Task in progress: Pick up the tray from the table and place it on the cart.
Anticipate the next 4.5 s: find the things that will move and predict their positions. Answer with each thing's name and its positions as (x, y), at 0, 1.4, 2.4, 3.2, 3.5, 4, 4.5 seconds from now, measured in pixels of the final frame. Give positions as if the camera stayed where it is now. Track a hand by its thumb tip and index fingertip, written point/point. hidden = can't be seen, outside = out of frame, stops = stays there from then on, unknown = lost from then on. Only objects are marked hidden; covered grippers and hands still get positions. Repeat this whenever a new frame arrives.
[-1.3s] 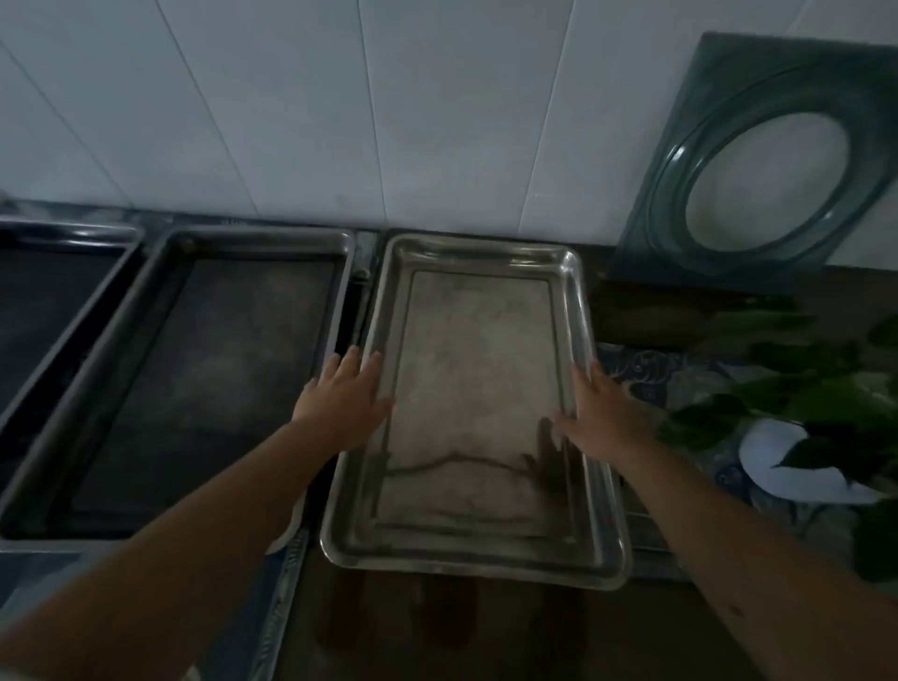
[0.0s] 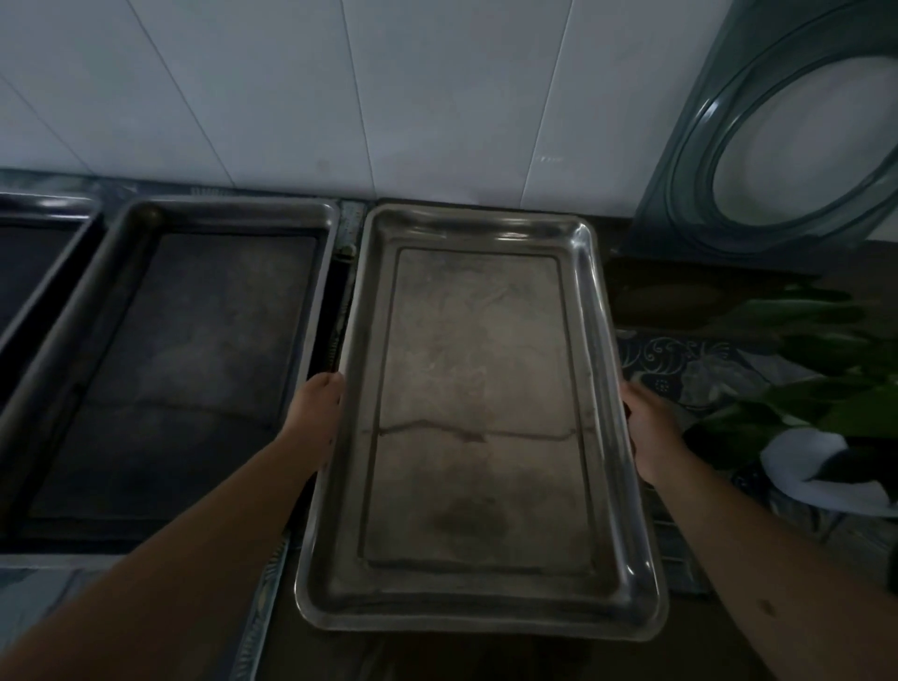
shiny steel tray: (480, 400) outside outside outside outside outside outside
left hand: (340, 381)/(352, 397) outside unknown
right hand: (616, 384)/(599, 392) outside outside outside outside outside outside

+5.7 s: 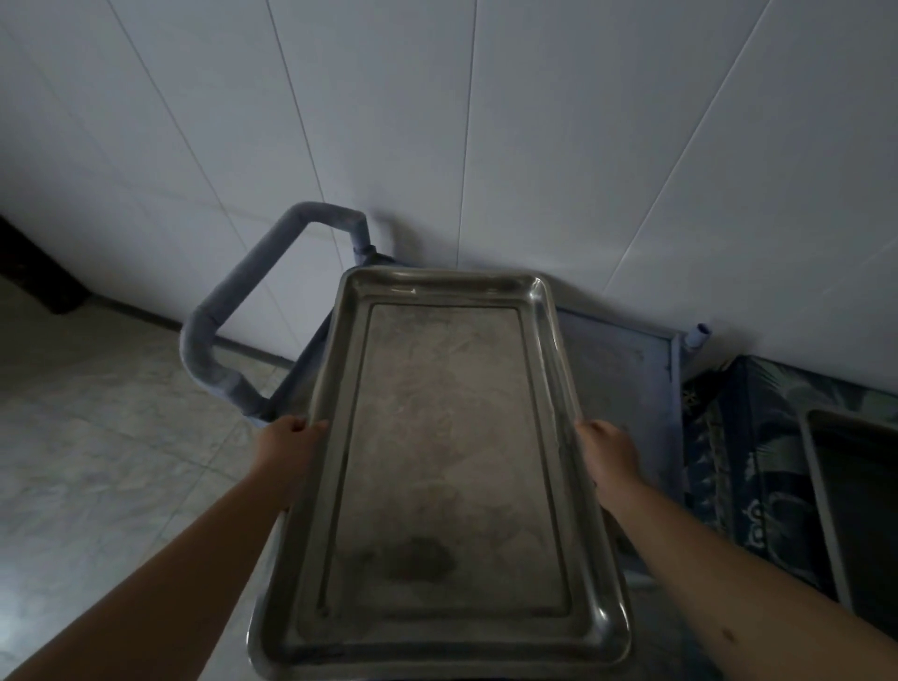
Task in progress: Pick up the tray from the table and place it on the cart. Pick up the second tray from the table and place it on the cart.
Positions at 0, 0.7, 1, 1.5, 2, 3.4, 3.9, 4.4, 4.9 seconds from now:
shiny steel tray: (445, 447) (450, 437) (451, 433) (475, 440) (468, 432) (482, 362) (570, 332) stops
left hand: (323, 421)/(318, 444) (318, 421)/(326, 426) (318, 420)/(325, 427) (342, 467)/(348, 471) (362, 481)/(376, 483) (482, 456)/(474, 486) (497, 507)/(492, 441) (560, 652)/(596, 548) outside
right hand: (577, 419)/(572, 439) (577, 602)/(611, 603) (576, 640)/(556, 652) (660, 592)/(637, 602) (604, 559)/(606, 565) (672, 457)/(662, 446) (604, 531)/(649, 481) outside outside

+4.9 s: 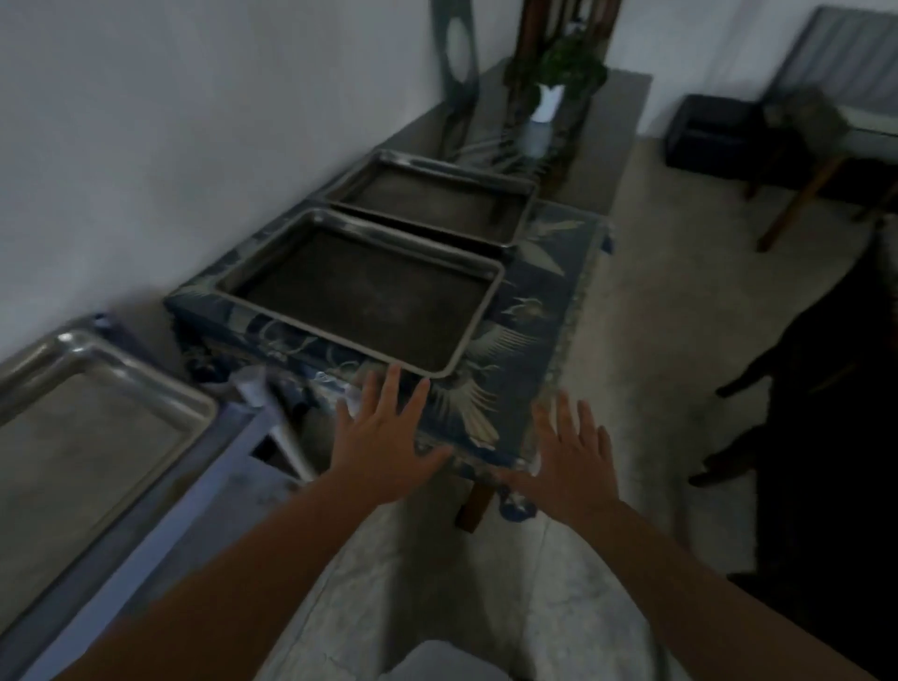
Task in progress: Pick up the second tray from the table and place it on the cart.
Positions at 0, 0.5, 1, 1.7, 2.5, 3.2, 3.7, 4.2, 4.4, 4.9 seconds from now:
dark steel tray with pale centre: (435, 198) (435, 198) (435, 198) (435, 198) (435, 198) (435, 198) (445, 200) (455, 189) (465, 182) (497, 210)
left hand: (451, 444)/(423, 373) (654, 398)/(622, 329) (665, 298)/(638, 255) (624, 214)/(587, 194) (522, 201)/(484, 197) (473, 208)/(440, 208) (425, 223)/(429, 238) (434, 211)/(445, 222) (446, 206)/(458, 215) (516, 240)/(523, 249)
right hand: (499, 464)/(538, 396) (688, 426)/(728, 379) (696, 330)/(731, 309) (646, 224)/(645, 199) (541, 186)/(520, 171) (485, 176)/(467, 161) (462, 170)/(460, 177) (471, 161)/(475, 168) (477, 151)/(481, 157) (482, 171)/(487, 176)

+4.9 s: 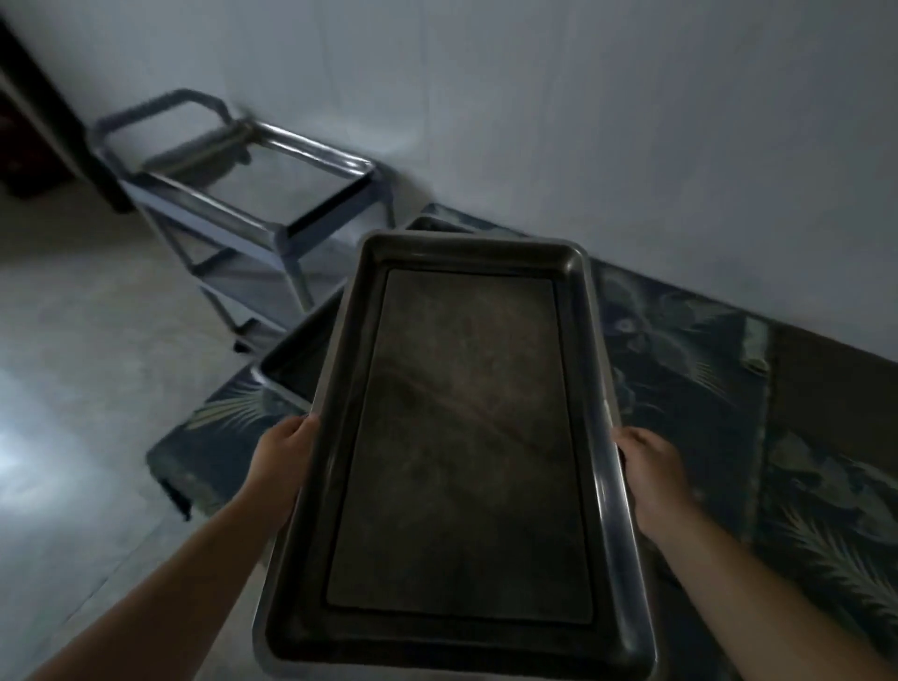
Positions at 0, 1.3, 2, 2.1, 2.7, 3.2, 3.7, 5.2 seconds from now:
dark steel tray with pale centre: (466, 435) outside outside outside (41, 300) (125, 292) (199, 295) (246, 314)
left hand: (323, 417)/(328, 442) outside outside outside outside (97, 277)/(98, 285) (172, 277)/(176, 285) (199, 304)/(210, 301)
right hand: (610, 434)/(601, 444) (63, 347)/(51, 349) (61, 330)/(55, 333) (74, 328)/(58, 326) (121, 345)/(109, 345) (179, 337)/(169, 342) (262, 317)/(258, 322) (314, 288)/(326, 295)

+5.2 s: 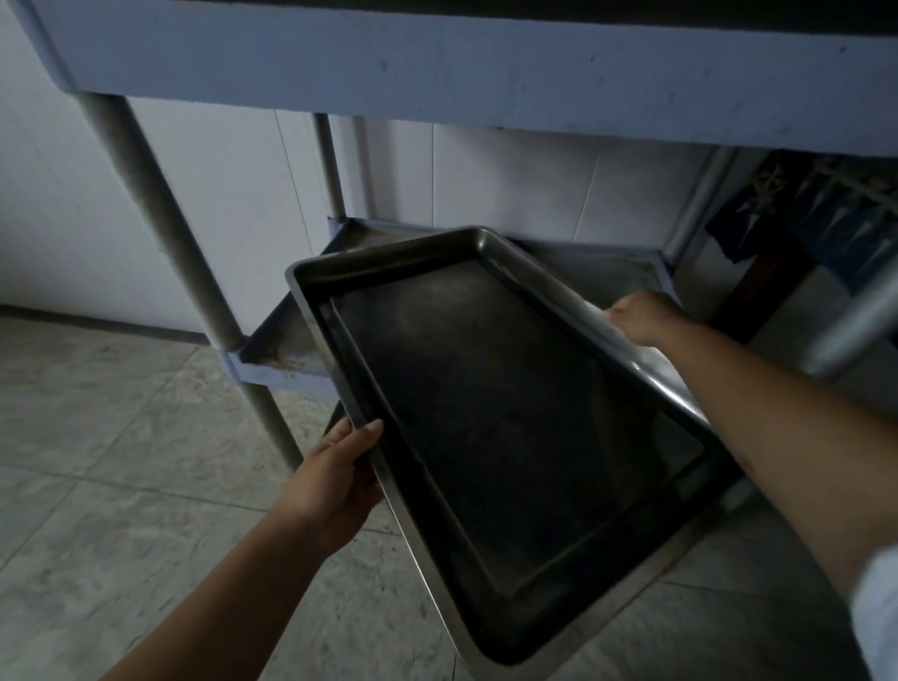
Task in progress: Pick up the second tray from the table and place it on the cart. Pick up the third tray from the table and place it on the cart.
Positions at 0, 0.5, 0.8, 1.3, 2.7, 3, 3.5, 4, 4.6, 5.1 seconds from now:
dark steel tray with pale centre: (505, 414) (480, 416) (474, 385) (451, 325) (470, 305) (473, 304) (479, 362) stops
left hand: (379, 427)/(400, 410) (372, 469)/(392, 443) (387, 427)/(404, 407) (443, 381)/(443, 379) (419, 367)/(424, 348) (430, 357)/(428, 349) (433, 444)/(421, 366) unknown
right hand: (603, 306)/(611, 319) (575, 306)/(586, 318) (587, 334)/(611, 305) (657, 396)/(654, 364) (577, 379)/(577, 373) (580, 376)/(580, 370) (557, 445)/(595, 380) unknown

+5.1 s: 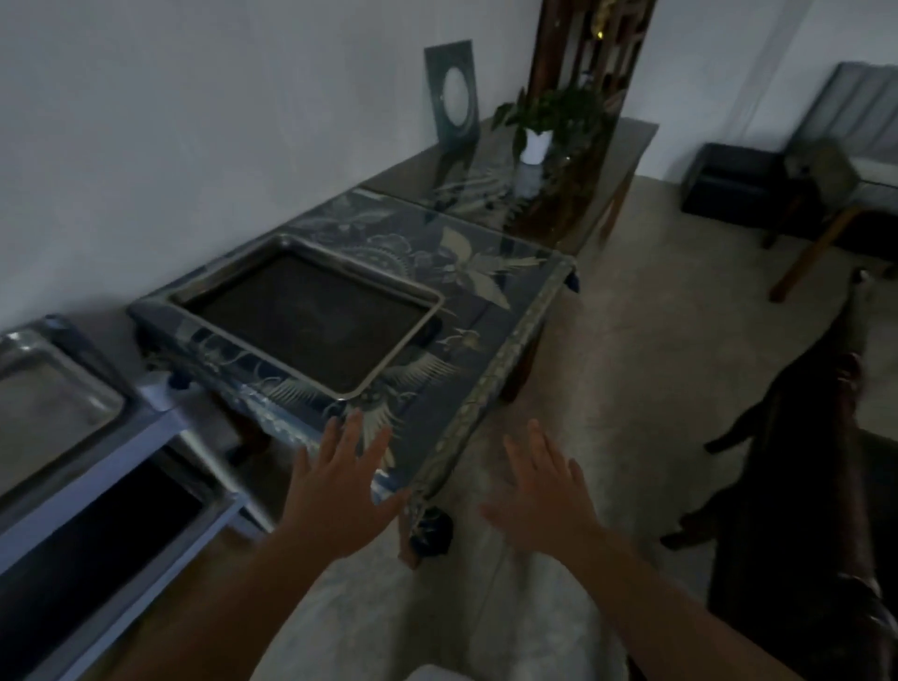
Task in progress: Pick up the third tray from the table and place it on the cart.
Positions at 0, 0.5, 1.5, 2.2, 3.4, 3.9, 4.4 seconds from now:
dark steel tray: (306, 312) (306, 312) (306, 312) (327, 308) (309, 315) (238, 574) outside
left hand: (408, 487)/(384, 420) (467, 395)/(445, 357) (333, 341)/(287, 345) (290, 347)/(310, 355) (280, 392)/(309, 388) outside outside
right hand: (478, 502)/(508, 431) (511, 401)/(527, 357) (394, 287)/(385, 269) (391, 272)/(390, 284) (379, 257)/(382, 259) (310, 406)/(311, 419) (178, 632)/(193, 645)

